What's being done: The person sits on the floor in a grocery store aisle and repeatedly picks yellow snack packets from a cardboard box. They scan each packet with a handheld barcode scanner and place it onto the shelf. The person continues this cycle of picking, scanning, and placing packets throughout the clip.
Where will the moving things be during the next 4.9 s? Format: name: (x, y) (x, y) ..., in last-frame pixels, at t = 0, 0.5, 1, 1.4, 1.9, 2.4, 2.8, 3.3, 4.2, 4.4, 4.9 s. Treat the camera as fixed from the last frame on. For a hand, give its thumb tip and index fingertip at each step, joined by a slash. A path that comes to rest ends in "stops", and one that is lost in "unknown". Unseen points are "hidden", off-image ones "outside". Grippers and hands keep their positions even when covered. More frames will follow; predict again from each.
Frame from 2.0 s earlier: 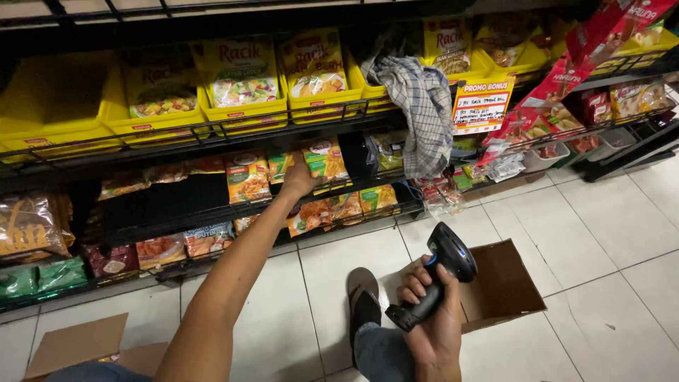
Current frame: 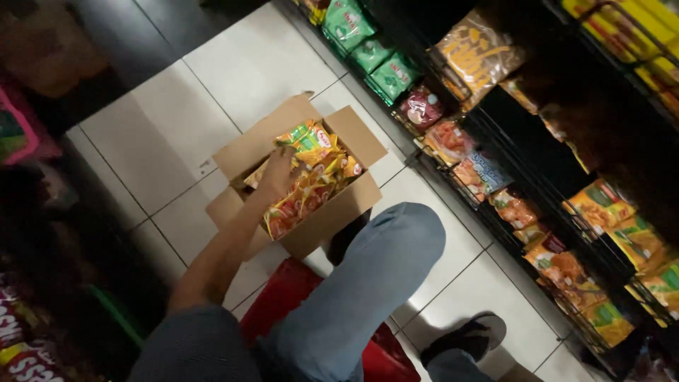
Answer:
black handheld barcode scanner: hidden hidden hidden (639, 370) (639, 336) outside (655, 356) outside (596, 323) (601, 325) (594, 326)
yellow-green Sasa packet: hidden hidden (329, 174) (457, 152) (562, 296) (612, 306) (592, 303) (593, 322) (536, 255) (536, 254) (531, 272)
left hand: (304, 167)/(293, 149) (305, 178)/(308, 153) (325, 167)/(324, 163) (436, 137)/(434, 138) (559, 272)/(559, 268) (552, 288)/(541, 278) (542, 285)/(536, 283) (526, 317)/(515, 303) (547, 233)/(553, 245) (545, 227)/(552, 239) (517, 196)/(523, 193)

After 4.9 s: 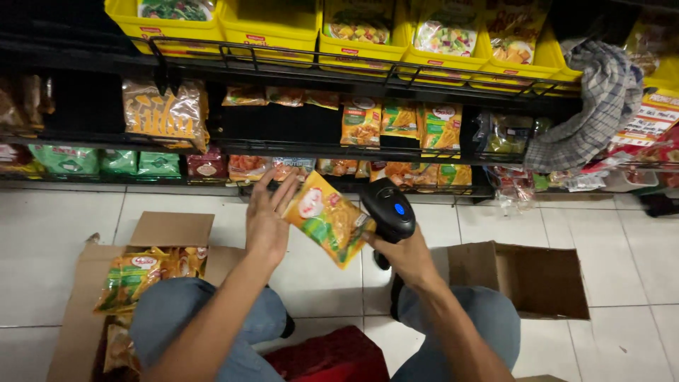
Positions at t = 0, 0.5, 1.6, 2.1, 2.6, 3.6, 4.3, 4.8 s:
black handheld barcode scanner: (387, 213) (323, 278) (370, 235) (379, 284) (500, 229) (580, 230) (578, 222) (578, 221)
yellow-green Sasa packet: (329, 219) (334, 227) (299, 187) (349, 215) (377, 198) (393, 123) (399, 123) (405, 128)
left hand: (267, 185)/(280, 173) (314, 205)/(345, 216) (265, 182)/(304, 173) (332, 213)/(362, 207) (370, 196)/(373, 190) (400, 109)/(390, 116) (422, 155)/(421, 130) (405, 165)/(423, 145)
right hand: (365, 239)/(371, 226) (350, 273)/(338, 258) (345, 255)/(352, 247) (376, 269)/(377, 252) (475, 225)/(479, 219) (568, 216)/(563, 213) (564, 209)/(558, 204) (563, 210)/(556, 205)

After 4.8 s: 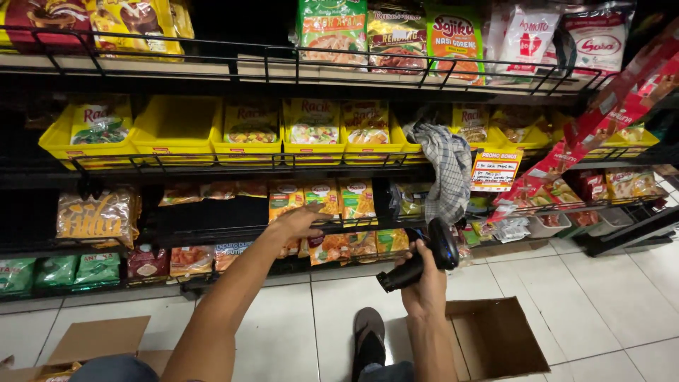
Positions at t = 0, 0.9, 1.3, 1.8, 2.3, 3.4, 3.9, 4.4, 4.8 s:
black handheld barcode scanner: (435, 251) (430, 247) (419, 250) (387, 286) (383, 264) (333, 268) (319, 268) (319, 266) (331, 260)
yellow-green Sasa packet: outside outside outside outside outside (82, 259) (260, 299) (267, 296) (276, 301)
left hand: (319, 234)/(332, 215) (318, 238)/(320, 213) (235, 272)/(242, 251) outside outside (83, 273)/(97, 261) (244, 312)/(268, 306) (240, 297)/(272, 296) (253, 306)/(275, 322)
right hand: (420, 244)/(419, 242) (415, 241)/(414, 240) (402, 248)/(401, 244) (384, 261)/(382, 266) (398, 243)/(399, 254) (318, 272)/(322, 269) (294, 282)/(299, 271) (299, 283)/(305, 286) (311, 276)/(316, 267)

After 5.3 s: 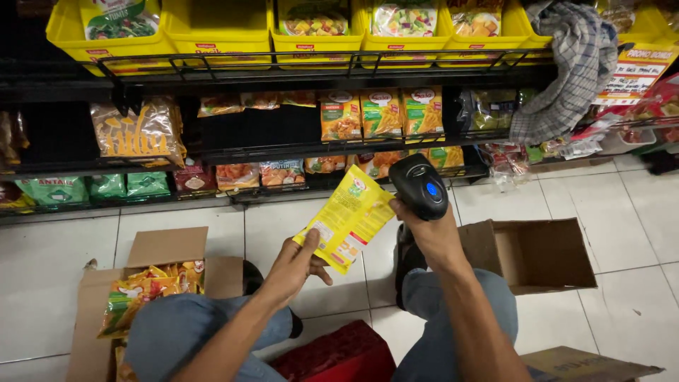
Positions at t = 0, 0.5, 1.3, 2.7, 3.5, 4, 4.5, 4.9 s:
black handheld barcode scanner: (419, 188) (405, 192) (340, 245) (380, 223) (547, 189) (558, 192) stops
yellow-green Sasa packet: (348, 219) (360, 249) (277, 185) (334, 271) (358, 199) (386, 108) stops
left hand: (311, 229)/(333, 238) (349, 253)/(356, 265) (249, 194)/(280, 187) (326, 229)/(356, 248) (359, 213)/(358, 212) (389, 112)/(386, 106) (391, 117)/(386, 106) (385, 122)/(373, 106)
right hand: (394, 206)/(399, 197) (382, 210)/(385, 202) (336, 268)/(344, 259) (367, 247)/(369, 232) (514, 186)/(520, 179) (537, 184)/(547, 171) (531, 179)/(533, 172) (535, 179)/(536, 174)

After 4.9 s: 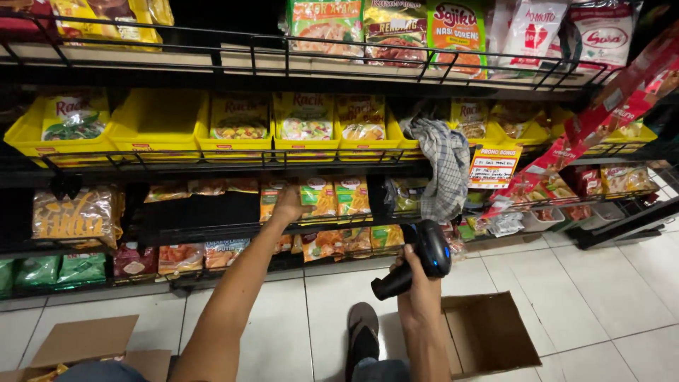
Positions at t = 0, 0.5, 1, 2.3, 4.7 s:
left hand: (315, 209)/(306, 196) (314, 219)/(299, 194) (320, 206)/(305, 191) (306, 211)/(314, 208) outside

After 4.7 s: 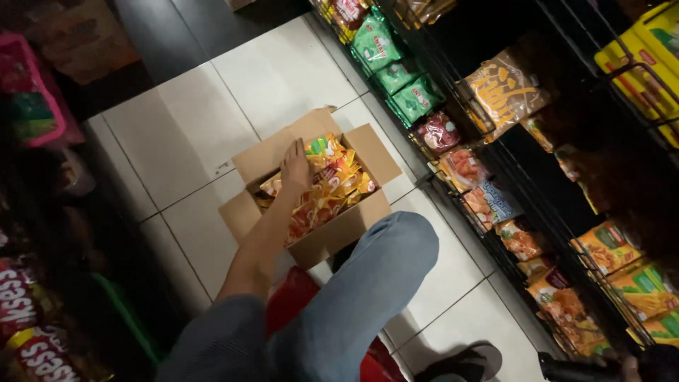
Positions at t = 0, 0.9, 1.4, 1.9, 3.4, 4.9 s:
black handheld barcode scanner: hidden (611, 351) outside outside (518, 325) (533, 330)
yellow-green Sasa packet: (318, 152) (518, 169) (575, 331) (552, 338) (540, 298) (561, 239)
left hand: (310, 163)/(300, 141) (498, 161)/(508, 155) (558, 310)/(568, 308) (545, 329)/(530, 327) (464, 329)/(471, 324) (558, 210)/(571, 231)

